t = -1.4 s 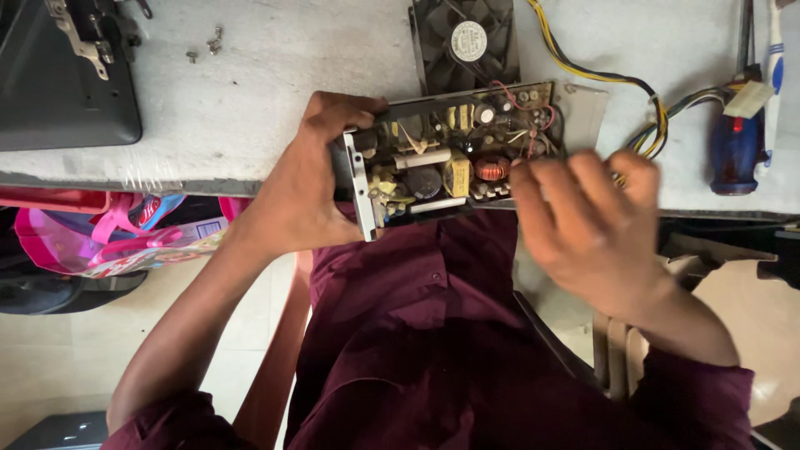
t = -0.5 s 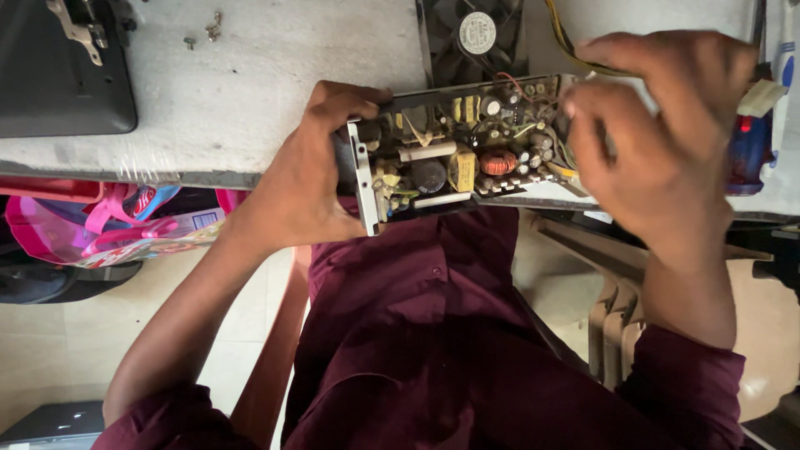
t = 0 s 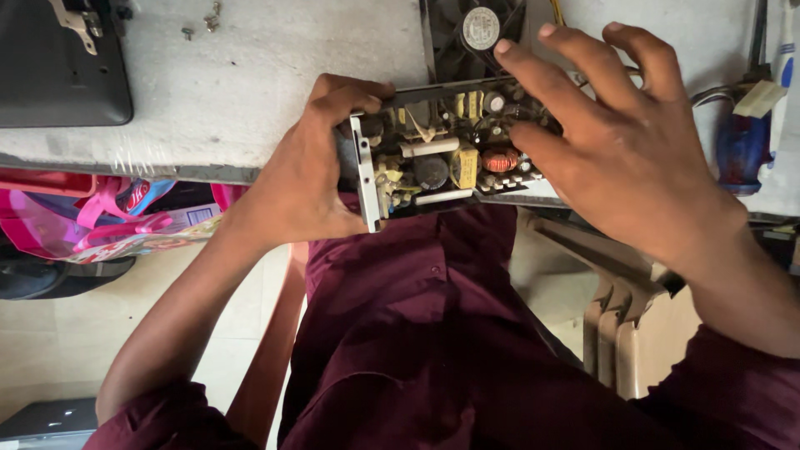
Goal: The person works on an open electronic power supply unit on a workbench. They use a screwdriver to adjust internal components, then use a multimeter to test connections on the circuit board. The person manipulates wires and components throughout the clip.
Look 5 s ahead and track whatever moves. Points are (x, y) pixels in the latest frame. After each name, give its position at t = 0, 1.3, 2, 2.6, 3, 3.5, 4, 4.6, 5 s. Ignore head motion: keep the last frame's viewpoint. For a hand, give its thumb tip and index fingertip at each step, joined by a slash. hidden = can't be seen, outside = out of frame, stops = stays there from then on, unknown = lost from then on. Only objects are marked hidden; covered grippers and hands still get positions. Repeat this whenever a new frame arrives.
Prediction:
open power supply unit: (460, 148) (454, 153) (460, 158) (467, 149) (468, 141) (513, 131) (509, 56) (509, 43) (503, 23)
left hand: (399, 206)/(364, 101) (408, 228)/(355, 102) (398, 216)/(372, 103) (406, 214)/(361, 92) (387, 139)/(365, 56) (410, 109)/(398, 94) (280, 31)/(309, 15) (393, 145)/outside (466, 92)/(446, 58)
right hand: (534, 147)/(535, 137) (606, 142)/(610, 125) (594, 211)/(605, 190) (634, 188)/(626, 179) (642, 141)/(633, 144) (489, 174)/(484, 189) (526, 144)/(530, 1) (537, 126)/(577, 38) (543, 74)/(571, 21)

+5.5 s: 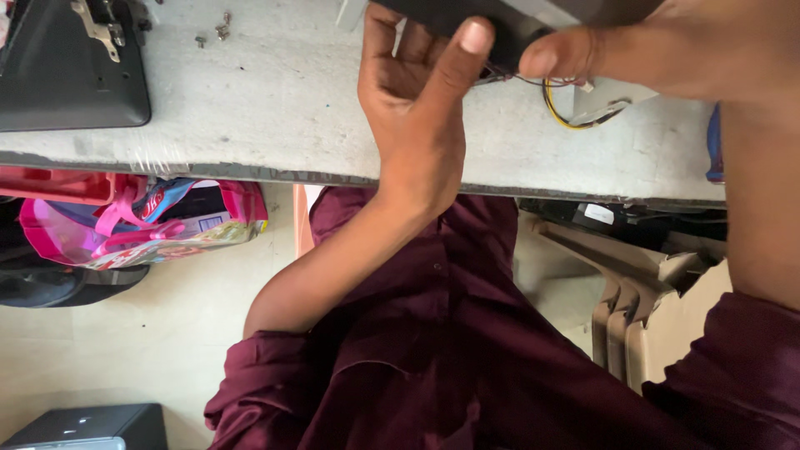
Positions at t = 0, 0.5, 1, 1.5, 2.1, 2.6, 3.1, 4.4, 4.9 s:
open power supply unit: (506, 18) (515, 16) (517, 18) (538, 32) (511, 101) (473, 137) (463, 104) (459, 101) (464, 106)
blue and red screwdriver: (715, 145) (715, 145) (715, 145) (715, 145) (715, 145) (715, 145) (715, 145) (715, 145) (747, 93)
left hand: (472, 45)/(439, 11) (490, 34)/outside (489, 34)/outside (451, 82)/(440, 42) (427, 117)/(388, 2) (396, 198)/(394, 55) (387, 174)/(373, 35) (394, 199)/outside (401, 192)/(385, 57)
right hand: (529, 73)/(555, 45) (546, 47)/(576, 43) (546, 44)/(588, 61) (571, 99)/(608, 22) (508, 142)/(492, 152) (537, 197)/(569, 171) (548, 173)/(624, 104) (675, 145)/(723, 107) (717, 157)/(754, 142)

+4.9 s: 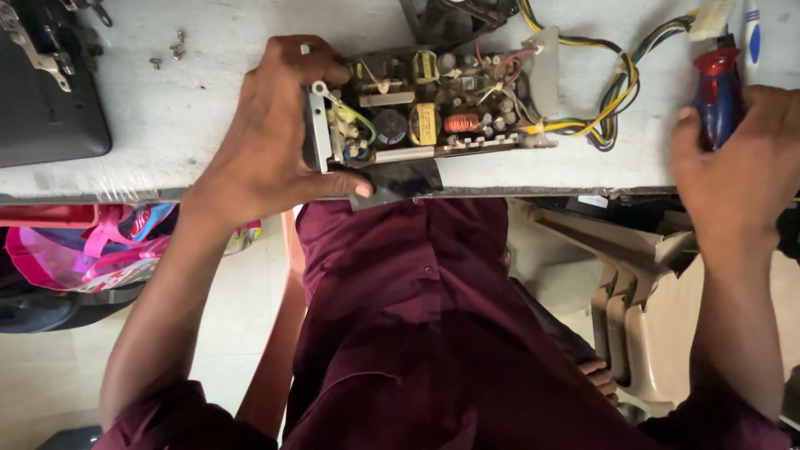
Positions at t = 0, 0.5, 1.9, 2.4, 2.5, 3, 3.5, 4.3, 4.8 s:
open power supply unit: (425, 106) (404, 79) (407, 71) stops
blue and red screwdriver: (718, 75) (675, 165) (491, 231) (494, 237) stops
left hand: (370, 199)/(334, 63) (385, 174)/(299, 82) (402, 158)/(295, 72) (394, 162)/(297, 69) (393, 160)/(298, 73) (396, 158)/(293, 73) (394, 159)/(309, 69) (392, 153)/(307, 71) (392, 154)/(316, 76)
right hand: (704, 133)/(742, 115) (653, 218)/(650, 173) (506, 270)/(496, 232) (532, 253)/(475, 237) (528, 254)/(481, 228) (503, 259)/(487, 220) (522, 251)/(474, 222) (552, 264)/(490, 218) (505, 275)/(498, 202)

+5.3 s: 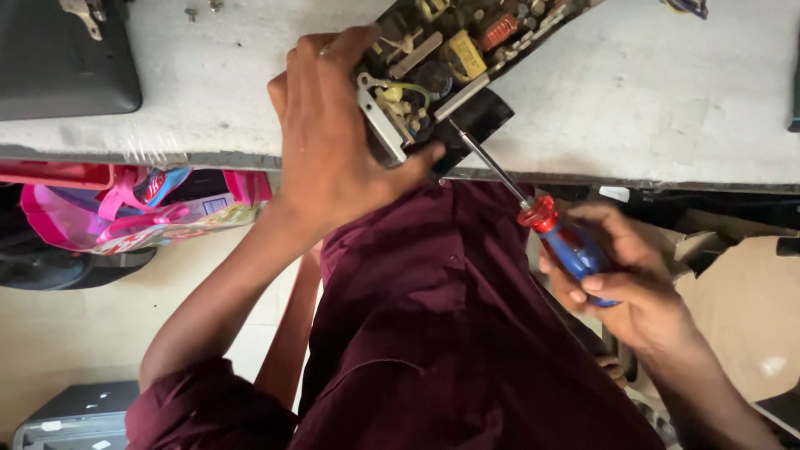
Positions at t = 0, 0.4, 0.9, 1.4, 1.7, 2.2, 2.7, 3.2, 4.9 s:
blue and red screwdriver: (545, 222) (537, 232) (547, 229) (542, 226) (543, 229) (531, 229) (529, 225) (526, 227) (518, 225)
left hand: (435, 150)/(354, 37) outside/(368, 29) (394, 41)/(427, 6) (411, 27)/(430, 22) (404, 18)/(418, 16) (444, 140)/(435, 90) (438, 114)/(453, 50) (430, 117)/(446, 81) (440, 49)/(419, 1)
right hand: (584, 283)/(559, 215) (588, 279)/(536, 216) (580, 268)/(535, 226) (545, 265)/(554, 199) (571, 279)/(573, 207) (553, 279)/(536, 220) (549, 276)/(533, 214) (555, 278)/(528, 216) (550, 277)/(523, 218)

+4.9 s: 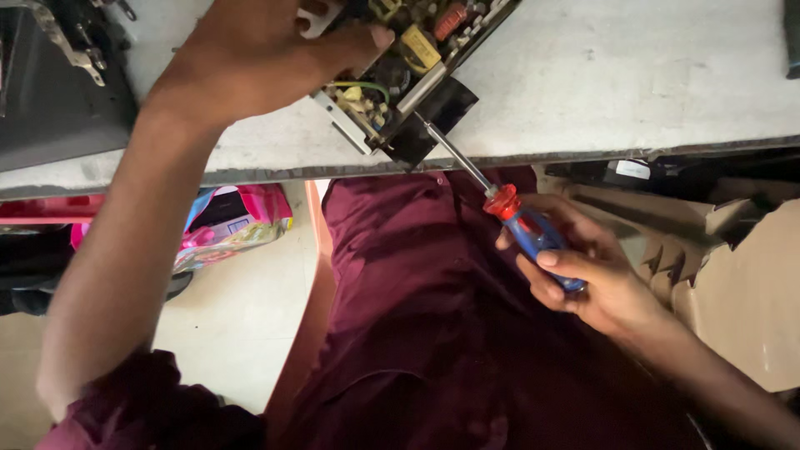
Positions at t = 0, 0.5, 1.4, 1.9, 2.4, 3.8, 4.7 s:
blue and red screwdriver: (509, 210) (513, 202) (512, 192) (520, 197) (507, 196) (530, 199) (532, 178)
left hand: (384, 41)/outside (413, 69)/(436, 18) (410, 67)/(426, 24) (412, 62)/(410, 24) (411, 57)/(391, 41) (403, 62)/(375, 18) (398, 64)/(374, 35)
right hand: (544, 261)/(516, 203) (551, 229)/(504, 195) (524, 229)/(527, 169) (561, 209)/(497, 189) (512, 232)/(504, 154) (564, 230)/(538, 186) (544, 217)/(551, 168)

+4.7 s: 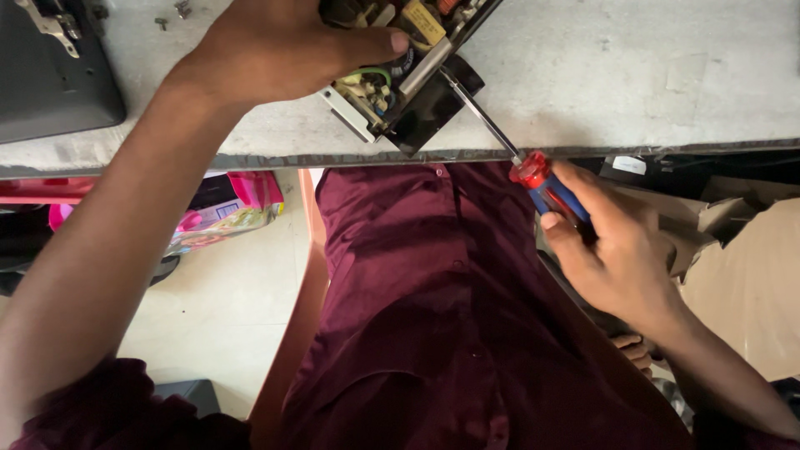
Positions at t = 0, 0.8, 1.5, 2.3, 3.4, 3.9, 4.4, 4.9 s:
blue and red screwdriver: (536, 176) (541, 179) (537, 176) (532, 181) (536, 183) (530, 164) (667, 149) (715, 27)
left hand: (400, 46)/(374, 12) (421, 67)/(404, 25) (415, 64)/(401, 35) (405, 68)/(382, 41) (419, 66)/(411, 42) (411, 59)/(393, 36) (408, 61)/outside (341, 108)/(255, 1)
right hand: (547, 218)/(556, 167) (583, 201)/(534, 169) (545, 209)/(539, 140) (558, 199)/(506, 151) (587, 199)/(529, 159) (547, 199)/(514, 152) (658, 182)/(690, 140) (696, 97)/(747, 52)

